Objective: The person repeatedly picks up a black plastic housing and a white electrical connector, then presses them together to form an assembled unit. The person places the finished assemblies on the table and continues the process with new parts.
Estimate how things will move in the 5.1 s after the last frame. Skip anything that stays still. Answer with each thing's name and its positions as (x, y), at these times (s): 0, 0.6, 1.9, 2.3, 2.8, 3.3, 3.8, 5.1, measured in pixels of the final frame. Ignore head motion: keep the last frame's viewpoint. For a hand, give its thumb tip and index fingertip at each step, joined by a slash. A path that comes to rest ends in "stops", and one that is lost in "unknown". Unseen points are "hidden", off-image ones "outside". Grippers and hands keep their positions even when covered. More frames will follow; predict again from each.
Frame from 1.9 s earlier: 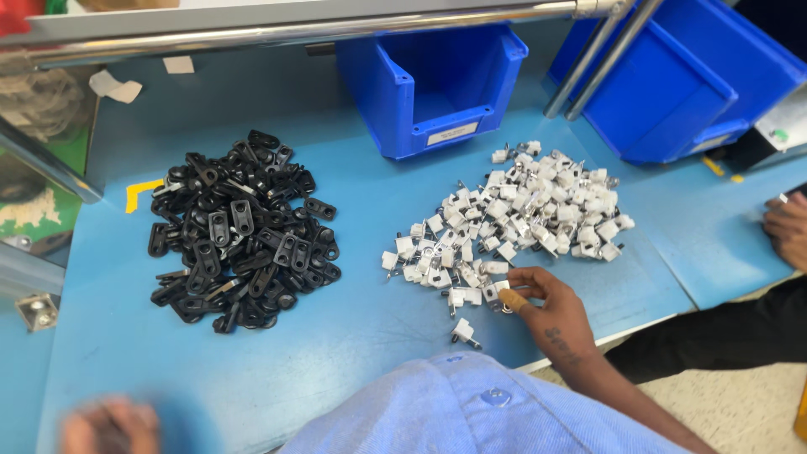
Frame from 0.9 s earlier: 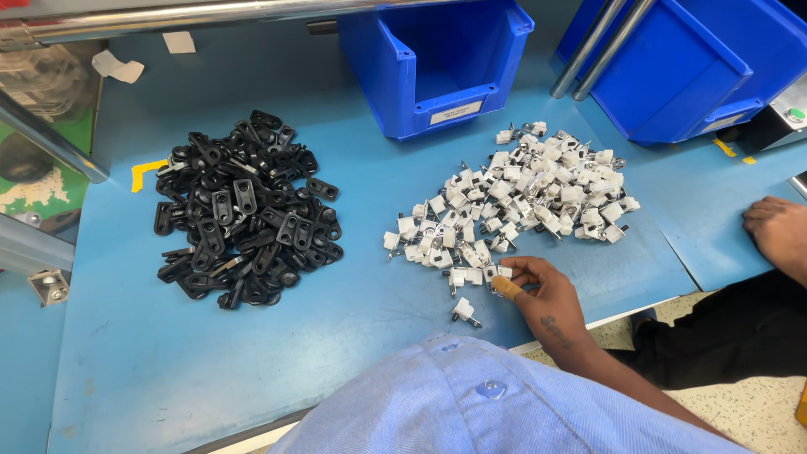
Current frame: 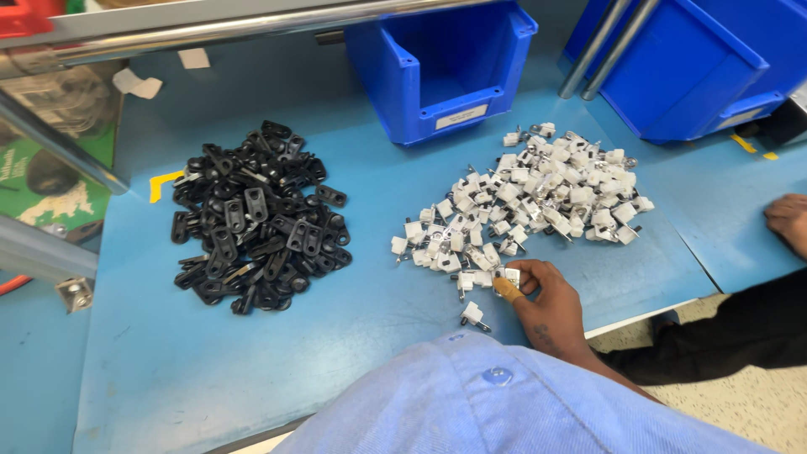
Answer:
white electrical connector: (509, 277) (551, 246) (496, 111) (456, 143) (441, 165) (415, 134) (421, 135) (443, 216)
left hand: (247, 357)/(228, 377) (339, 218)/(323, 214) (492, 187)/(487, 116) (459, 192)/(452, 116) (455, 201)/(469, 126) (430, 176)/(416, 143) (458, 168)/(419, 140) (429, 167)/(456, 163)
right hand: (515, 297)/(511, 268) (543, 261)/(547, 246) (514, 147)/(502, 114) (484, 160)/(482, 113) (495, 163)/(475, 177) (477, 169)/(436, 156) (508, 189)/(451, 151) (502, 178)/(484, 172)

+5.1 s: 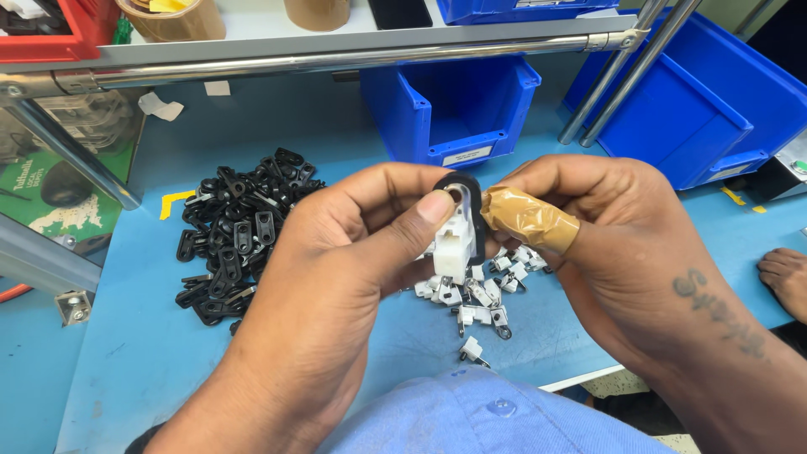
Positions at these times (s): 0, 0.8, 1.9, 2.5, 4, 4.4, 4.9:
white electrical connector: (453, 246) (424, 212) hidden hidden hidden hidden hidden
black plastic housing: hidden (430, 222) (4, 372) (4, 372) hidden hidden hidden
white electrical connector: hidden hidden hidden (426, 276) (488, 204) (463, 212) (450, 224)
black plastic housing: hidden hidden (332, 280) (338, 276) (454, 218) (446, 201) (461, 215)
left hand: (444, 202)/(466, 199) (395, 198)/(421, 191) (307, 274)/(308, 263) (336, 283)/(338, 262) (488, 250)/(467, 172) (458, 242)/(452, 170) (452, 239)/(463, 202)
right hand: (507, 214)/(490, 208) (436, 234)/(434, 177) (425, 306)/(435, 276) (430, 287)/(429, 273) (491, 225)/(488, 194) (483, 222)/(481, 199) (493, 206)/(476, 224)

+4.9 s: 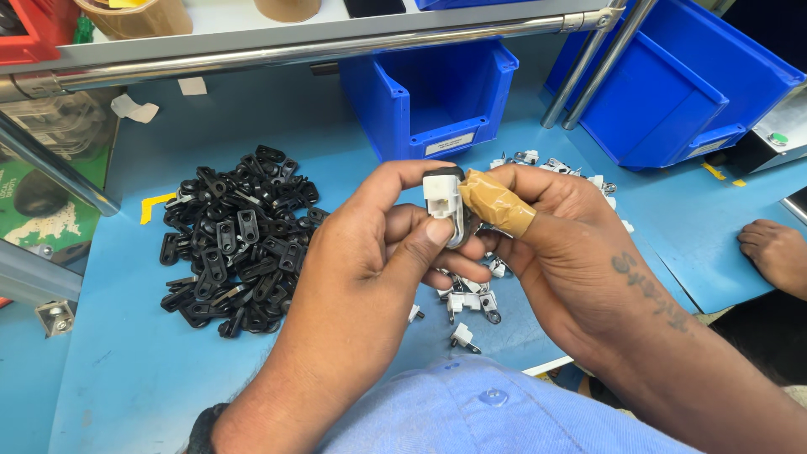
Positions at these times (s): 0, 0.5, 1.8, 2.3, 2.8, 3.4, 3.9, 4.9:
white electrical connector: (441, 195) hidden hidden hidden (205, 294) outside stops
black plastic housing: (454, 195) (427, 194) (449, 232) (404, 191) (211, 306) (5, 376) stops
white electrical connector: hidden hidden hidden hidden hidden (412, 301) (405, 264) (399, 196)
black plastic housing: hidden hidden hidden hidden hidden (216, 295) (215, 301) (369, 223)
left hand: (446, 223)/(455, 186) (436, 211)/(424, 199) (421, 212)/(438, 216) (374, 189)/(385, 172) (189, 314)/(191, 307) (231, 299)/(216, 275) (236, 301)/(211, 295) (383, 221)/(386, 185)
right hand: (486, 188)/(469, 208) (478, 203)/(448, 196) (470, 213)/(456, 221) (428, 205)/(413, 189) (390, 296)/(393, 277) (408, 318)/(410, 301) (415, 281)/(401, 264) (403, 214)/(395, 196)

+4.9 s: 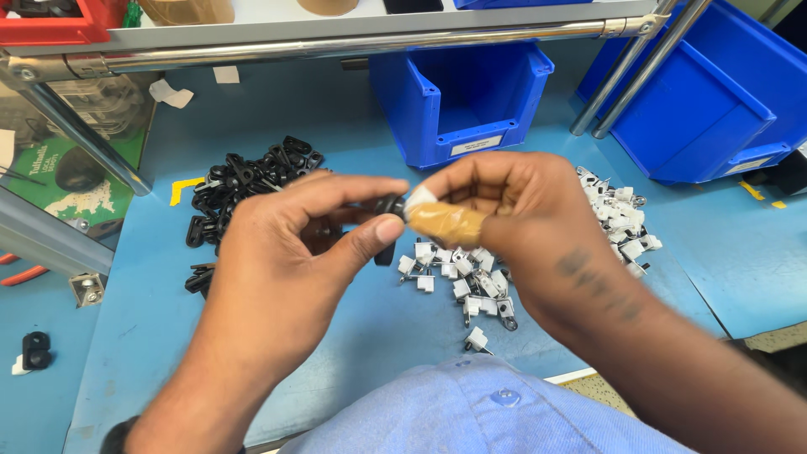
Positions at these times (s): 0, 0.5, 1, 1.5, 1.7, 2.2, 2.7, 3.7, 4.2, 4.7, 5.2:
white electrical connector: (420, 199) (437, 134) (436, 170) (420, 146) (433, 146) (439, 193) (462, 271) (428, 202) (248, 288) (164, 300) (84, 312)
black plastic housing: (388, 224) (408, 141) (452, 186) (428, 176) (415, 157) (421, 198) (459, 223) (435, 194) (248, 300) (66, 312) (66, 312)
white electrical connector: hidden hidden hidden hidden hidden hidden hidden hidden hidden (468, 302) (451, 310)
left hand: (403, 224)/(407, 188) (430, 181)/(419, 105) (446, 204)/(456, 133) (438, 187)/(422, 158) (459, 179)/(414, 151) (469, 206)/(427, 188) (446, 214)/(468, 217) (405, 182)/(432, 162) (226, 304)/(231, 292) (108, 326)/(91, 315) (312, 301)/(315, 279)
right hand: (423, 218)/(416, 199) (472, 148)/(457, 119) (483, 165)/(455, 182) (483, 175)/(441, 176) (497, 191)/(456, 164) (514, 196)/(462, 158) (488, 222)/(480, 221) (438, 246)/(445, 184) (441, 279)/(438, 258) (464, 312)/(465, 295) (444, 327)/(444, 307)

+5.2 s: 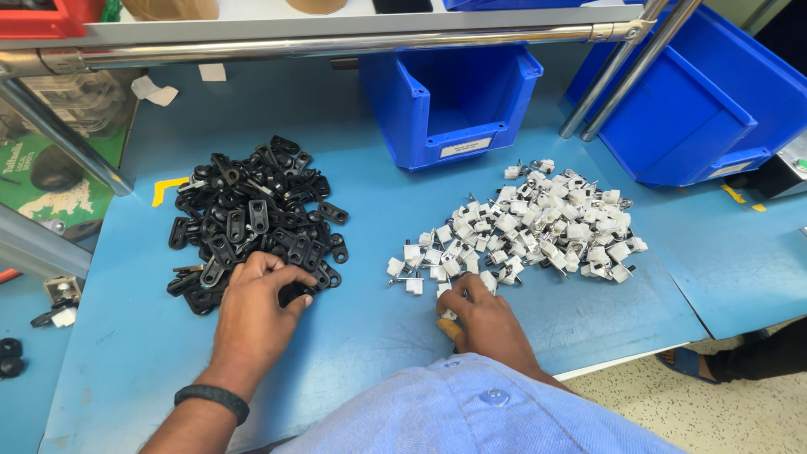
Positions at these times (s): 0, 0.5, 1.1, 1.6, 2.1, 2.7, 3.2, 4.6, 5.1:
white electrical connector: (449, 314) (407, 268) (439, 230) (453, 221) (507, 150) (575, 144) (542, 168) (243, 216) (67, 292)
black plastic housing: (295, 291) (369, 271) (406, 240) (422, 234) (471, 173) (544, 155) (550, 165) (217, 252) (65, 225)
left hand: (309, 304)/(312, 282) (372, 262)/(361, 250) (410, 231)/(415, 216) (430, 224)/(436, 205) (493, 211)/(465, 122) (584, 195)/(558, 119) (593, 201)/(577, 122) (280, 255)/(188, 233) outside
right hand: (443, 331)/(443, 311) (415, 291)/(412, 262) (441, 251)/(442, 219) (456, 249)/(456, 215) (539, 178)/(512, 158) (594, 159)/(581, 131) (591, 155)/(573, 161) (316, 251)/(262, 222) outside/(27, 170)

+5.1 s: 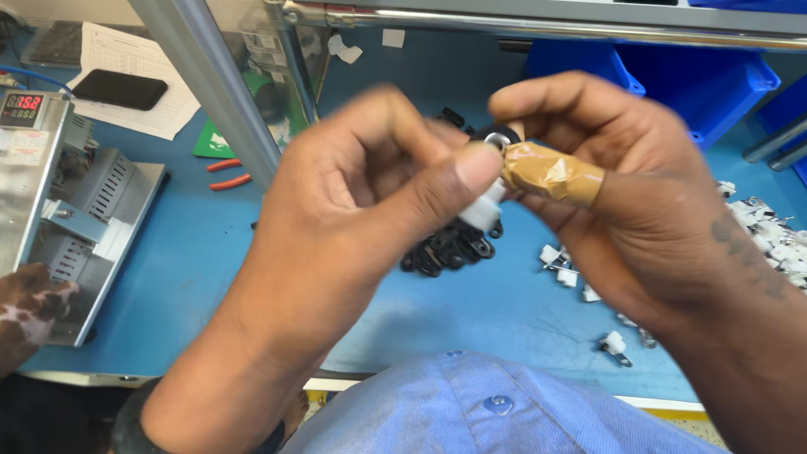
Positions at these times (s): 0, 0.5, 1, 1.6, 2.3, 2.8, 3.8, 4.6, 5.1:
white electrical connector: (483, 204) (444, 208) (567, 189) (558, 285) (230, 166) hidden hidden hidden hidden
black plastic housing: (494, 149) (460, 167) (565, 144) (558, 301) (243, 169) hidden hidden hidden hidden
white electrical connector: hidden hidden hidden hidden hidden hidden (643, 284) (716, 242) outside
black plastic housing: hidden hidden hidden hidden hidden hidden (617, 264) (705, 231) outside
left hand: (484, 174)/(440, 162) (425, 149)/(457, 139) (580, 144)/(586, 118) (524, 287)/(531, 286) (319, 258)/(319, 251) (348, 259)/(347, 255) (621, 269)/(609, 253) (701, 256)/(715, 217) outside
right hand: (529, 154)/(500, 98) (472, 164)/(474, 167) (617, 162)/(594, 167) (624, 302)/(597, 268) (522, 333)/(513, 312) (601, 334)/(612, 310) (649, 303)/(635, 285) (739, 259)/(715, 242) outside

